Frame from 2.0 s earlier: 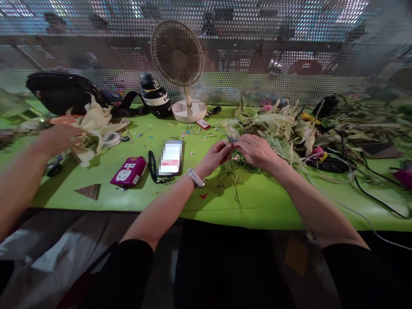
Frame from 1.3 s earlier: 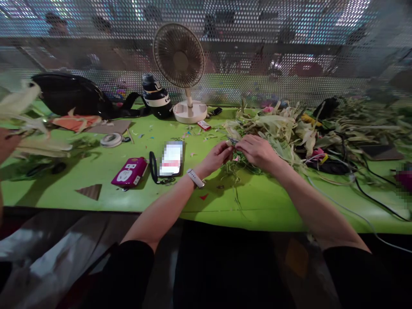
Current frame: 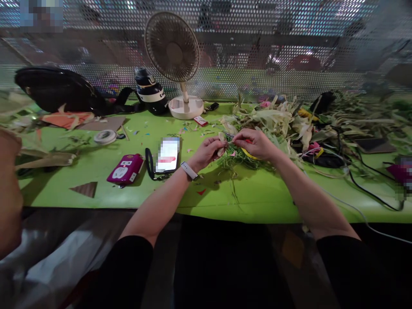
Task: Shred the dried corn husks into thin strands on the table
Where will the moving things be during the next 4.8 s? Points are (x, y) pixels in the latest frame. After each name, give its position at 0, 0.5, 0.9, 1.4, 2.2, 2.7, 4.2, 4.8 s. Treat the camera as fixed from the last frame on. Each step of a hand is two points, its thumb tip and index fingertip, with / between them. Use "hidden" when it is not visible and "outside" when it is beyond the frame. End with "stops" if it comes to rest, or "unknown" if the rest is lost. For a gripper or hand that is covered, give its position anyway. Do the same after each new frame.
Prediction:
small corn husk strip: (227, 142) (207, 130) (206, 134) (205, 134) (222, 139) (226, 137) (214, 133) (213, 138)
left hand: (229, 144)/(225, 148) (206, 127)/(206, 130) (207, 129)/(205, 132) (206, 130)/(206, 133) (221, 137)/(221, 140) (223, 138)/(224, 141) (215, 131)/(213, 132) (217, 136)/(214, 137)
right hand: (232, 143)/(232, 145) (236, 142)/(236, 144) (242, 136)/(240, 138) (221, 153)/(220, 152) (228, 139)/(233, 140) (228, 147)/(226, 138) (242, 137)/(244, 137) (252, 120)/(256, 123)

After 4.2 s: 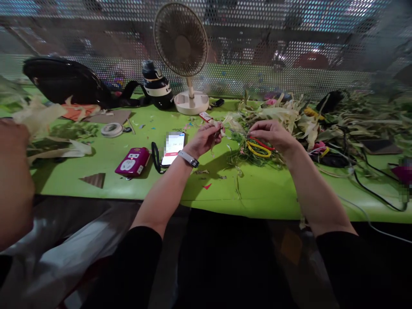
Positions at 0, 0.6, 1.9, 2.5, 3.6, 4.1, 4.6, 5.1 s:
small corn husk strip: (220, 129) (219, 134) (221, 126) (219, 127) (210, 122) (213, 120) stops
left hand: (222, 126)/(220, 128) (223, 132)/(220, 133) (221, 127)/(218, 128) (220, 127)/(218, 129) (211, 120)/(208, 122) (214, 121)/(211, 123) stops
right hand: (249, 133)/(250, 133) (259, 116)/(262, 120) (257, 150)/(258, 143) (264, 144)/(269, 145) (255, 136)/(251, 160) (251, 137)/(248, 159) (250, 137)/(248, 159) (246, 140)/(244, 158)

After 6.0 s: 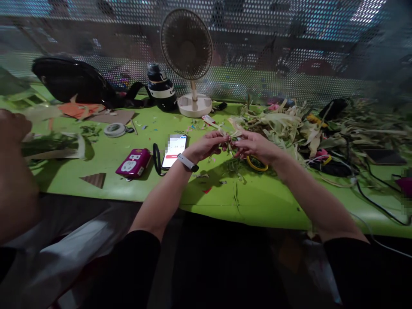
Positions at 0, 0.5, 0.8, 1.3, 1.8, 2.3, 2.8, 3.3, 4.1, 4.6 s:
left hand: (231, 138)/(228, 140) (229, 137)/(228, 139) (230, 141)/(230, 142) (238, 146)/(235, 147) (233, 134)/(229, 135) (238, 142)/(233, 143) (242, 145)/(238, 143) (244, 149)/(241, 147) (240, 139)/(234, 141) (247, 145)/(239, 146)
right hand: (232, 145)/(230, 140) (238, 140)/(240, 141) (242, 134)/(243, 136) (236, 136)/(240, 137) (235, 140)/(234, 143) (238, 136)/(235, 136) (239, 134)/(235, 136) (236, 134)/(239, 137) (239, 138)/(236, 138) (240, 133)/(238, 137)

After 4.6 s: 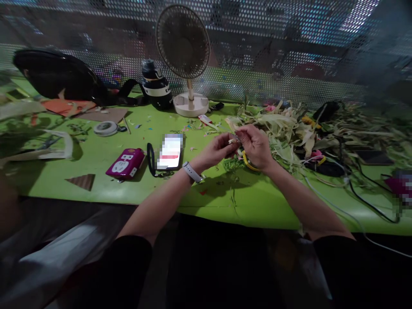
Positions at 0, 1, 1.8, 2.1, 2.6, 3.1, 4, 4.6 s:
left hand: (244, 145)/(236, 146) (240, 148)/(236, 150) (233, 134)/(228, 135) (238, 140)/(233, 141) (243, 145)/(240, 145) (235, 136)/(232, 135) (230, 134)/(228, 133) (230, 134)/(228, 133)
right hand: (237, 133)/(235, 137) (233, 136)/(233, 139) (235, 136)/(236, 137) (238, 137)/(235, 137) (239, 140)/(236, 141) (241, 126)/(241, 131) (241, 133)/(237, 136) (239, 138)/(238, 140)

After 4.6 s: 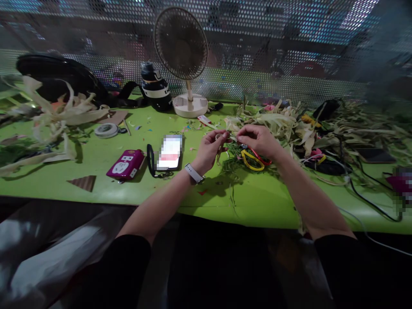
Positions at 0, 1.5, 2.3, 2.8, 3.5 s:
small corn husk strip: (232, 137) (226, 143) (236, 142) (226, 151) (221, 149)
left hand: (229, 134)/(227, 133) (229, 137)/(223, 129) (238, 145)/(236, 145) (233, 142)/(231, 145) (229, 140)/(225, 144)
right hand: (237, 138)/(237, 140) (229, 146)/(232, 150) (235, 130)/(242, 136) (263, 119)/(272, 106) (257, 108)/(261, 104)

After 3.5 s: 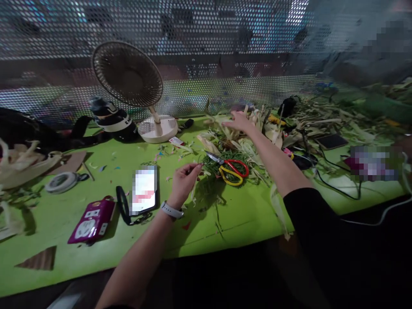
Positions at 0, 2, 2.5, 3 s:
large bunch of dried corn husks: (254, 127) (254, 127) (257, 113) (263, 92)
right hand: (226, 120)/(230, 115) (263, 125)/(262, 128) unknown

